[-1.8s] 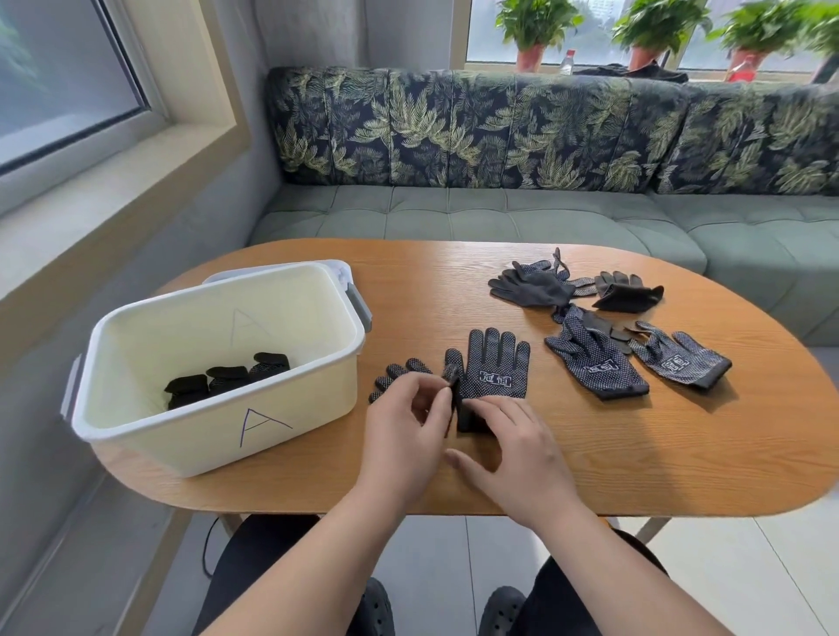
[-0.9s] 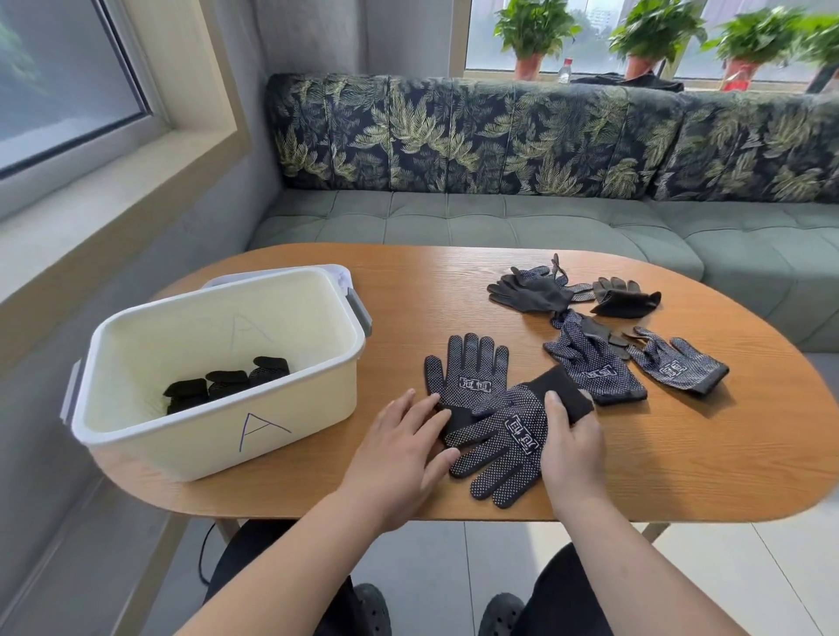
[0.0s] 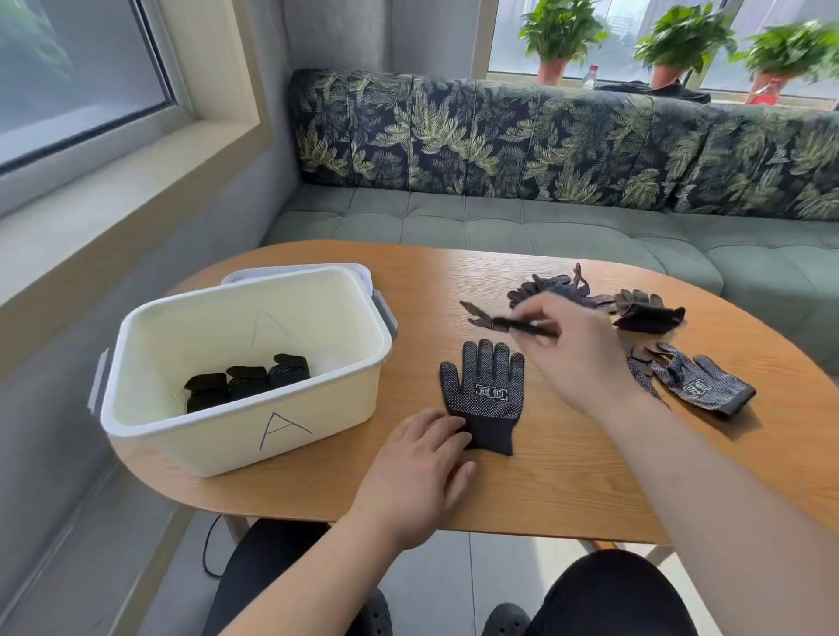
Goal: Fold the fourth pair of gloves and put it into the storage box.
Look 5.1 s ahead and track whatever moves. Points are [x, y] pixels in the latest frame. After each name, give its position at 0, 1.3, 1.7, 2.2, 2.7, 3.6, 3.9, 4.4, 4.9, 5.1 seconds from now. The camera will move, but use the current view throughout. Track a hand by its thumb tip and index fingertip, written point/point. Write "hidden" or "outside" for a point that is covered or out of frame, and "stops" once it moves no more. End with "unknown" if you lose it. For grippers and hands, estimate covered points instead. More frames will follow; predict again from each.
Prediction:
black dotted glove (fourth pair, top): [505, 321] [484, 385] [484, 384] [484, 384] [476, 383] [475, 419] [477, 423] [478, 412] [481, 404] [481, 405]
left hand: [469, 462]/[464, 437] [469, 461]/[463, 439] [470, 463]/[462, 445] [469, 463]/[464, 437] [470, 464]/[466, 441] [462, 443]/[450, 388] [471, 450]/[452, 396] [473, 451]/[455, 400] [460, 458]/[455, 453] [455, 454]/[451, 455]
right hand: [513, 338]/[511, 323] [500, 429]/[494, 430] [485, 433]/[486, 429] [490, 417]/[486, 407] [458, 379]/[474, 349] [456, 402]/[465, 363] [486, 426]/[506, 380] [490, 449]/[494, 416] [487, 461]/[493, 450] [486, 468]/[494, 456]

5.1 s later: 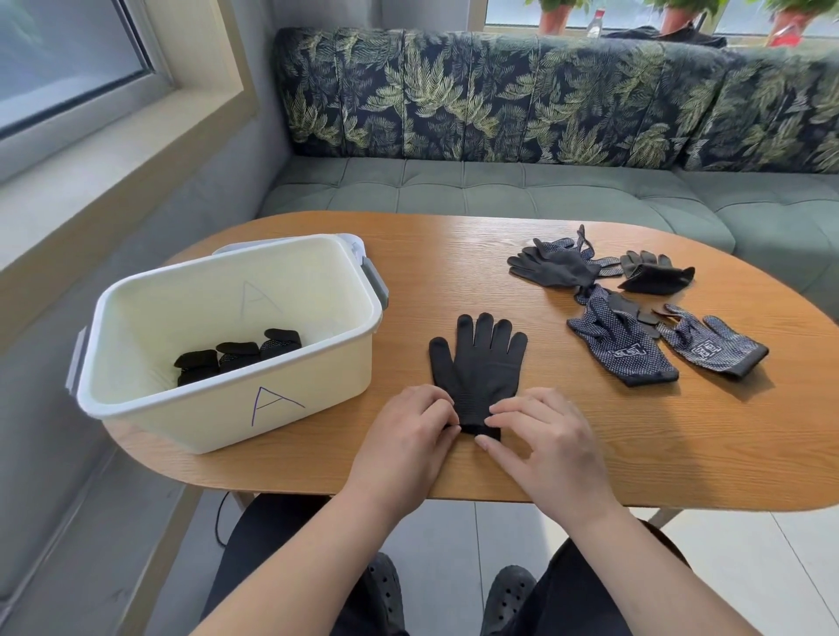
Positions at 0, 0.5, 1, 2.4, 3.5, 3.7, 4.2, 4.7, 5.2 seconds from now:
black dotted glove (fourth pair, top): [478, 374] [477, 373] [474, 382] [476, 382] [480, 389] [480, 389] [482, 388] [479, 403] [480, 400]
left hand: [453, 423]/[448, 425] [466, 432]/[459, 409] [455, 421]/[454, 409] [460, 422]/[454, 397] [461, 419]/[457, 384] [466, 428]/[465, 395] [463, 427]/[464, 395] [449, 410]/[450, 385] [456, 411]/[443, 364]
right hand: [485, 437]/[493, 424] [493, 424]/[497, 418] [497, 431]/[498, 413] [495, 425]/[498, 402] [510, 416]/[503, 398] [508, 419]/[503, 400] [501, 425]/[502, 400] [508, 425]/[501, 392] [516, 400]/[516, 377]

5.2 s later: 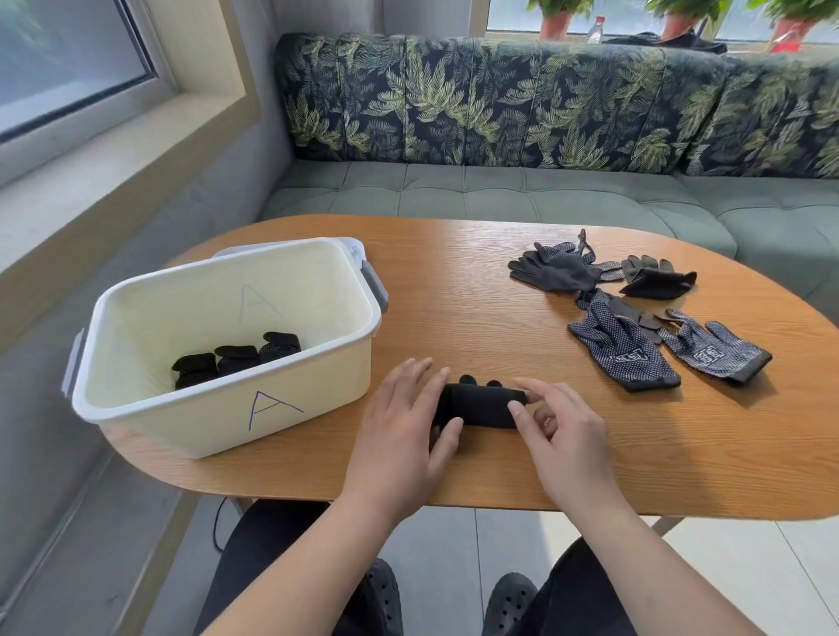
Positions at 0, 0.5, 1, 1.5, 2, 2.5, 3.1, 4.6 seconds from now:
black dotted glove (fourth pair, bottom): [480, 405] [485, 402] [477, 397] [474, 396] [473, 394] [480, 401] [492, 390] [306, 327]
black dotted glove (fourth pair, top): [480, 405] [485, 402] [477, 397] [474, 396] [473, 394] [480, 401] [492, 390] [306, 327]
left hand: [455, 416]/[442, 369] [473, 440]/[466, 392] [481, 443]/[466, 380] [476, 442]/[462, 383] [448, 410]/[440, 373] [452, 394]/[447, 382] [489, 386]/[470, 366] [235, 325]/[255, 331]
right hand: [516, 405]/[517, 382] [540, 414]/[520, 393] [496, 425]/[491, 392] [494, 427]/[486, 385] [515, 405]/[502, 394] [502, 414]/[497, 395] [523, 390]/[521, 381] [304, 305]/[303, 299]

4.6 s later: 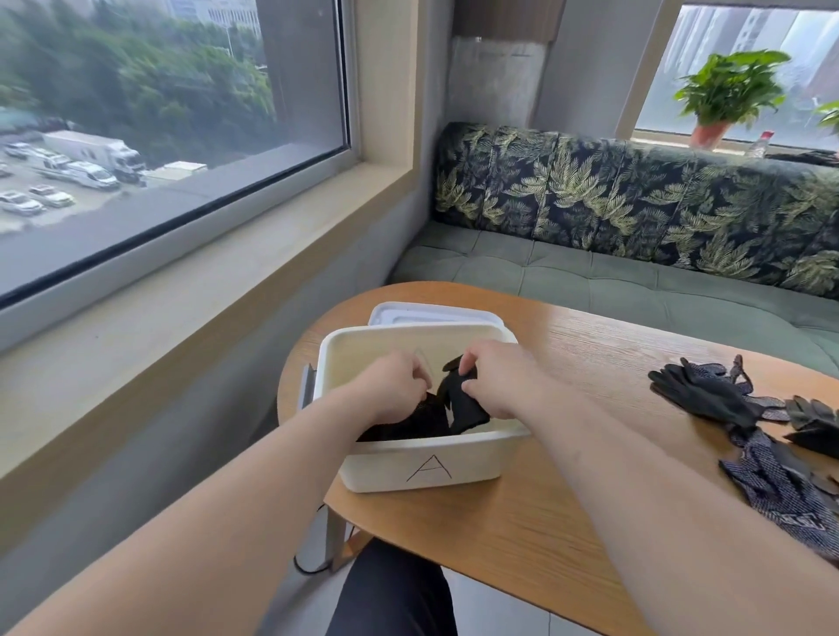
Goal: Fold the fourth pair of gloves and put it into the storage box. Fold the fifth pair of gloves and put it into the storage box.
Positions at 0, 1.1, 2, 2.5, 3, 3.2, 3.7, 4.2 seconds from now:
black dotted glove (fourth pair, bottom): [463, 397] [447, 415] [468, 406] stops
black dotted glove (fourth pair, top): [463, 397] [447, 415] [468, 406] stops
black dotted glove with logo: [784, 496] [784, 496] [784, 496] [784, 496] [784, 496] [796, 504] [721, 492] [693, 482]
left hand: [413, 385]/[426, 393] [415, 424]/[428, 413] [416, 371]/[439, 360] [547, 371]/[561, 348] [666, 470]/[674, 440] [675, 508]/[687, 473] [685, 542]/[687, 493] [693, 555]/[702, 507]
right hand: [471, 380]/[467, 372] [478, 418]/[473, 418] [490, 365]/[478, 365] [611, 378]/[578, 353] [739, 505]/[707, 459] [757, 528]/[743, 483] [727, 555]/[725, 508] [734, 558]/[722, 505]

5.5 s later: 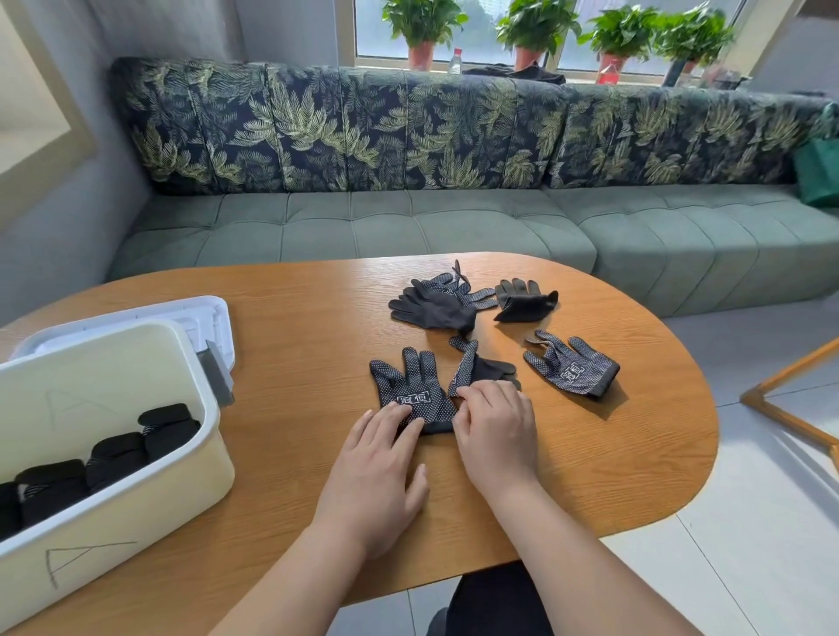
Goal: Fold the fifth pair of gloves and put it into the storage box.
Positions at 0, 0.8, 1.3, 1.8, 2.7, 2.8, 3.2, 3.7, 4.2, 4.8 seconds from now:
black dotted glove with logo: [413, 393] [349, 402] [364, 408] [352, 315] [333, 375] [321, 383] stops
black dotted glove: [480, 371] [457, 388] [455, 387] [454, 386] [464, 367] [458, 364] [438, 363] [442, 377] [415, 393] [415, 393]
black dotted glove with logo: [574, 366] [574, 366] [574, 366] [574, 366] [574, 366] [574, 366] [574, 366] [574, 366] [580, 366] [512, 356]
left hand: [423, 464]/[419, 419] [341, 434]/[344, 424] [347, 419]/[351, 380] [311, 313]/[328, 290] [357, 434]/[354, 397] [357, 434]/[352, 397] [357, 435]/[353, 400] [362, 439]/[356, 406] [397, 450]/[398, 397] [401, 449]/[406, 400]
right hand: [469, 406]/[463, 394] [460, 407]/[460, 401] [460, 408]/[460, 401] [457, 411]/[458, 399] [473, 397]/[473, 382] [465, 391]/[465, 373] [438, 351]/[448, 334] [413, 375]/[422, 346] [486, 368]/[496, 347] [455, 370]/[467, 362]

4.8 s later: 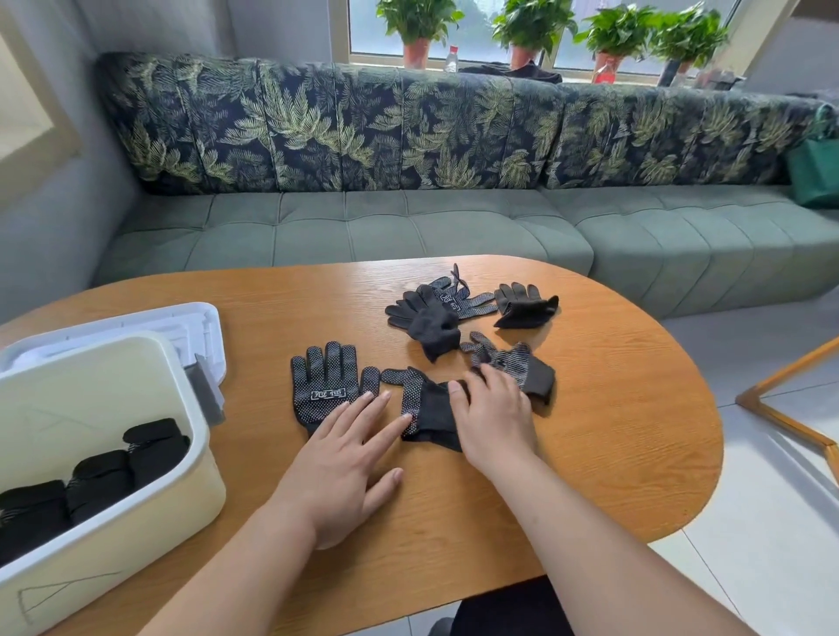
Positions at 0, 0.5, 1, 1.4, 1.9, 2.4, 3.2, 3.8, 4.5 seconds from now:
black dotted glove: [430, 408] [430, 408] [430, 408] [430, 408] [430, 408] [430, 408] [430, 408] [430, 408] [412, 374]
black dotted glove with logo: [515, 367] [440, 360] stops
black glove with plain back: [425, 324] [425, 324] [399, 324] [347, 339] [334, 339] [356, 382] [364, 358] [350, 406] [361, 409]
black dotted glove: [455, 298] [455, 298] [421, 296] [362, 304] [334, 316] stops
black glove: [526, 307] [525, 302] [481, 291] [412, 290] [400, 300] stops
left hand: [401, 465]/[405, 413] [395, 460]/[398, 405] [394, 459]/[393, 404] [384, 453]/[373, 411] [379, 450]/[364, 418] [372, 450]/[356, 426] [346, 467]/[333, 426] [335, 466]/[310, 418] [341, 469]/[333, 433]
right hand: [456, 380]/[467, 371] [467, 317]/[482, 300] [426, 323]/[445, 305] [379, 338]/[383, 311] [357, 364]/[357, 354] [399, 421]/[392, 409] [400, 356]/[398, 350] [389, 419]/[385, 442] [439, 406]/[430, 399]

